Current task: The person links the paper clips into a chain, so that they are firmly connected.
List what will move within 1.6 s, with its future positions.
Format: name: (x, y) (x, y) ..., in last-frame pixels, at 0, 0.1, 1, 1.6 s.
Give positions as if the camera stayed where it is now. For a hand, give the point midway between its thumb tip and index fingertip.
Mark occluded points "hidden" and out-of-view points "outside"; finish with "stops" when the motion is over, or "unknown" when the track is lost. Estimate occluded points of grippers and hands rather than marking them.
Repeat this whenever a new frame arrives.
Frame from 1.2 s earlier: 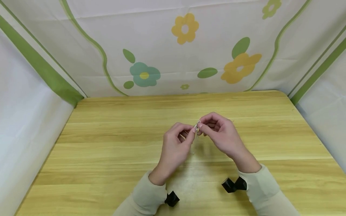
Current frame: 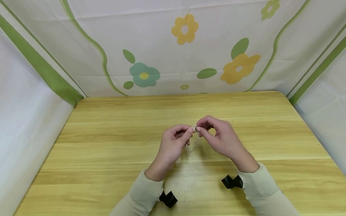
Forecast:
white paper clip chain: (194, 130) (194, 131) (193, 149) (193, 137)
left hand: (194, 131) (194, 131) (187, 146) (186, 130)
right hand: (197, 128) (197, 130) (202, 141) (202, 128)

